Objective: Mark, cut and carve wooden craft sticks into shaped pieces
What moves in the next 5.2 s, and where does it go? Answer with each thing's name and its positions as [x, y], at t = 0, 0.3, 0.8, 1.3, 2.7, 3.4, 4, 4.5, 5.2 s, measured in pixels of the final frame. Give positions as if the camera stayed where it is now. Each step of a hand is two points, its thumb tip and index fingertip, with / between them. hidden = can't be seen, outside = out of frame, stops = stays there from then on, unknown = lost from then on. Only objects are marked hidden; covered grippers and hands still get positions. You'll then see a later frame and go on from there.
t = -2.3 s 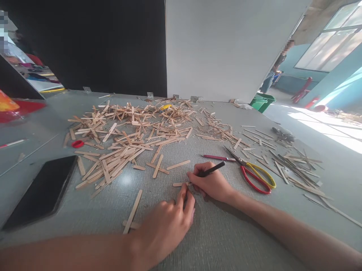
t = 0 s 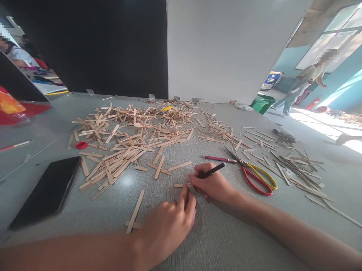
black pen: [211, 172] [211, 171] [220, 168] [220, 167] [215, 173] stops
marked wooden craft stick: [187, 185] [187, 185] [193, 188] [191, 179] [188, 185] stops
left hand: [181, 210]/[191, 193] [181, 209]/[191, 193] [175, 196]/[190, 194] [176, 193]/[192, 180] [197, 214]/[194, 194] stops
right hand: [190, 179]/[199, 184] [191, 179]/[199, 183] [194, 165]/[202, 177] [196, 161]/[204, 175] [189, 177]/[199, 186] [190, 178]/[199, 186] [193, 179]/[201, 186] [193, 179]/[201, 185] [190, 178]/[198, 186]

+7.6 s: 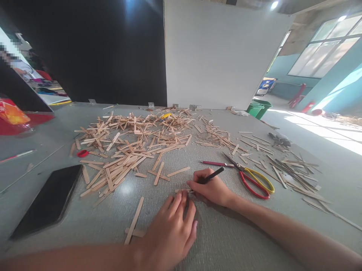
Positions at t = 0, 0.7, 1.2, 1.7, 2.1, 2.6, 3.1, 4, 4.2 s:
black pen: [210, 177] [213, 172] [214, 171] [211, 178] [202, 197] [228, 195] [227, 158] [196, 180] [190, 178]
marked wooden craft stick: [187, 190] [187, 190] [187, 190] [187, 190] hidden hidden hidden [190, 194] [192, 196]
left hand: [195, 220]/[192, 201] [196, 220]/[193, 202] [201, 241]/[206, 233] outside/[242, 264] outside [225, 195]/[225, 156] [221, 210]/[239, 203] [184, 188]/[186, 193] [186, 190]/[186, 194]
right hand: [187, 183]/[198, 191] [188, 174]/[198, 184] [189, 171]/[199, 181] [190, 170]/[189, 185] [192, 178]/[177, 196] [203, 184]/[186, 188] [235, 142]/[198, 144] [215, 164]/[207, 162] [220, 165]/[215, 168]

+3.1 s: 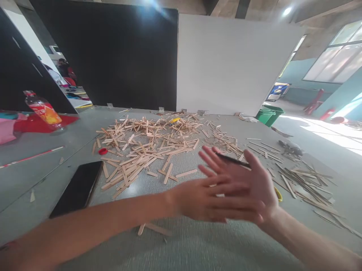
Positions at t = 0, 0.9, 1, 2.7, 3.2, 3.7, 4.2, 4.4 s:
black pen: [233, 160] [203, 181] [197, 179] hidden [198, 181] [198, 181] [192, 171] [194, 171]
dark red craft knife: [222, 166] [220, 166] [221, 167] [146, 151] [220, 161] [228, 190] [232, 201] [232, 200]
marked wooden craft stick: hidden [197, 193] [199, 194] hidden [197, 194] [198, 197] [193, 190] [191, 186]
left hand: [227, 209]/[244, 204] [192, 187]/[193, 193] [194, 189]/[194, 193] unknown
right hand: [241, 147]/[207, 147] [222, 167]/[214, 165] [226, 169]/[221, 171] [156, 158]/[151, 158] [222, 164]/[214, 158] [216, 183]/[215, 182] [213, 188]/[208, 185] [213, 188]/[207, 185]

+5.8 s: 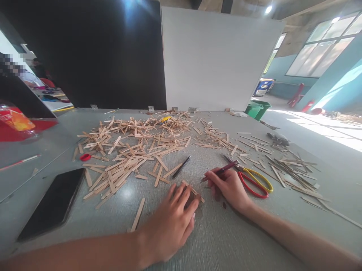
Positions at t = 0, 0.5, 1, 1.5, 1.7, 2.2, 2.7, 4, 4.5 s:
dark red craft knife: [220, 171] [221, 187] [222, 188] [226, 188] [226, 188] [224, 189] [224, 188] [215, 182] [215, 184]
marked wooden craft stick: [193, 191] [195, 193] [192, 191] [196, 201] [197, 196] [196, 191] [189, 185] [194, 187] [194, 189]
left hand: [193, 214]/[200, 197] [193, 217]/[203, 199] [194, 214]/[194, 194] [191, 215]/[197, 206] [192, 216]/[199, 203] [189, 214]/[200, 198] [186, 210]/[192, 189] [186, 212]/[203, 195] [191, 215]/[206, 194]
right hand: [207, 171]/[206, 182] [200, 186]/[203, 195] [201, 184]/[203, 192] [201, 184]/[204, 191] [202, 184]/[206, 192] [200, 186]/[208, 196] [201, 184]/[207, 194] [193, 178]/[201, 189] [192, 179]/[200, 189]

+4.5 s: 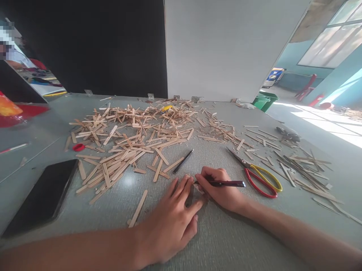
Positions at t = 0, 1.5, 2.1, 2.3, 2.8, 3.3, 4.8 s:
left hand: [193, 215]/[209, 193] [195, 220]/[208, 201] [195, 222]/[209, 201] [195, 223]/[208, 200] [195, 223]/[208, 200] [194, 224]/[207, 200] [201, 225]/[206, 202]
right hand: [195, 176]/[203, 187] [195, 179]/[210, 189] [197, 179]/[212, 190] [197, 178]/[211, 190] [196, 178]/[207, 188] stops

